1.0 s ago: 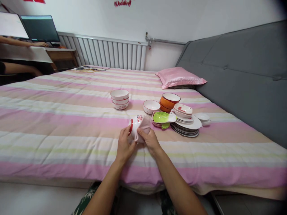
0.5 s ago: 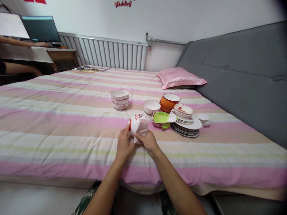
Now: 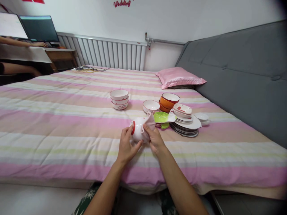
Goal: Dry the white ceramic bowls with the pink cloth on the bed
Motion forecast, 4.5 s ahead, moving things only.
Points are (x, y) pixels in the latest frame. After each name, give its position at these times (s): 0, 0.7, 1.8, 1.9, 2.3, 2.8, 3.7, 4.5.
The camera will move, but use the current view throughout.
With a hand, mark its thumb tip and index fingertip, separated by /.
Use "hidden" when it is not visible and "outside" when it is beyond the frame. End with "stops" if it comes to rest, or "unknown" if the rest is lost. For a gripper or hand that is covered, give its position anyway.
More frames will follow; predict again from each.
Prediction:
pink cloth: (149, 124) (144, 127) (146, 131) (146, 131) (147, 133) (148, 132) (142, 127) (142, 130)
left hand: (141, 140)/(134, 123) (139, 141)/(132, 123) (138, 139)/(134, 125) (138, 140)/(135, 125) (137, 141)/(136, 127) (137, 141)/(135, 126) (135, 139)/(131, 125) (140, 141)/(130, 124)
right hand: (144, 123)/(142, 121) (136, 130)/(135, 127) (152, 121)/(154, 122) (153, 120)/(154, 122) (152, 120)/(153, 123) (156, 120)/(152, 121) (137, 128)/(138, 125) (134, 136)/(135, 131)

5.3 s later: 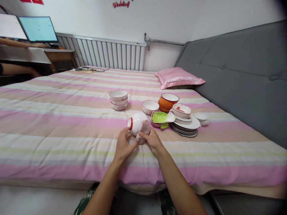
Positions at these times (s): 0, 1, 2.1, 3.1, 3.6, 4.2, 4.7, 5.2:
right hand: (138, 132)/(140, 127) (141, 127)/(140, 122) (135, 138)/(135, 132) (139, 132)/(138, 126) (135, 137)/(135, 131) (139, 133)/(139, 128) (138, 133)/(139, 127) (137, 133)/(138, 129)

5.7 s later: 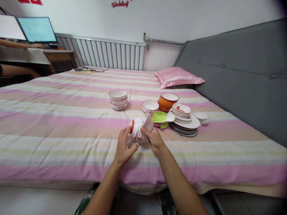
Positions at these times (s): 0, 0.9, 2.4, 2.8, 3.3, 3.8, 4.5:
white bowl with red trim: (139, 130) (135, 127) (139, 129) (136, 127) (132, 128) (129, 129) (128, 130)
pink cloth: (148, 124) hidden (146, 126) (142, 128) (132, 138) (127, 139) (146, 134)
left hand: (138, 142)/(133, 126) (138, 141)/(129, 124) (139, 142)/(135, 127) (136, 138)/(132, 128) (125, 130)/(125, 131) (127, 132)/(122, 135) (124, 130)/(124, 128)

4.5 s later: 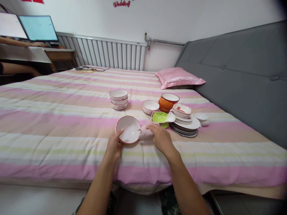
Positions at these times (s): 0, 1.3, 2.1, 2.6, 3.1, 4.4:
white bowl with red trim: (128, 130) (136, 138) (138, 140) (139, 139) (137, 140) (141, 138)
pink cloth: (146, 134) (137, 136) (143, 139) (149, 134) (137, 137) (145, 135)
left hand: (125, 129)/(125, 128) (137, 147)/(134, 128) (140, 149)/(138, 130) (138, 151)/(137, 129) (139, 149)/(138, 130) (144, 147)/(141, 130)
right hand: (157, 135)/(146, 129) (139, 138)/(135, 126) (142, 129)/(138, 124) (148, 125)/(143, 123) (134, 136)/(134, 125) (143, 128)/(142, 122)

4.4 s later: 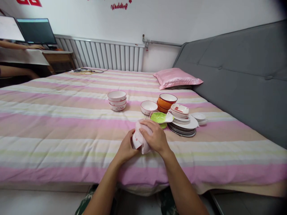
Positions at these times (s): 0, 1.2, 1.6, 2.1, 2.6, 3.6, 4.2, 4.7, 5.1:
pink cloth: (143, 136) (134, 139) (141, 137) (146, 136) (145, 134) (137, 138) (148, 130) (149, 130) (143, 133)
right hand: (141, 129)/(139, 123) (128, 142)/(127, 136) (141, 130)/(137, 125) (152, 143)/(142, 124) (151, 137)/(140, 124) (142, 135)/(132, 131) (148, 133)/(142, 124) (147, 134)/(143, 124) (145, 130)/(139, 126)

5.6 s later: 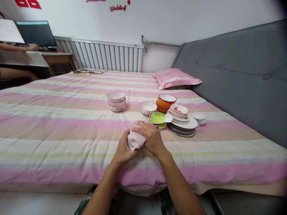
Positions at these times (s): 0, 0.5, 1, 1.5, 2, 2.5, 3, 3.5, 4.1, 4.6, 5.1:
pink cloth: (136, 137) (146, 131) (144, 132) (130, 142) (137, 138) (147, 131) (148, 129) (132, 140) (135, 140) (135, 140) (146, 131)
right hand: (139, 133)/(131, 129) (147, 133)/(140, 124) (145, 134)/(138, 125) (133, 141)/(125, 137) (140, 137)/(131, 131) (145, 135)/(140, 125) (145, 134)/(141, 124) (136, 135)/(130, 130) (148, 145)/(131, 133) (145, 141)/(131, 131) (145, 137)/(140, 125)

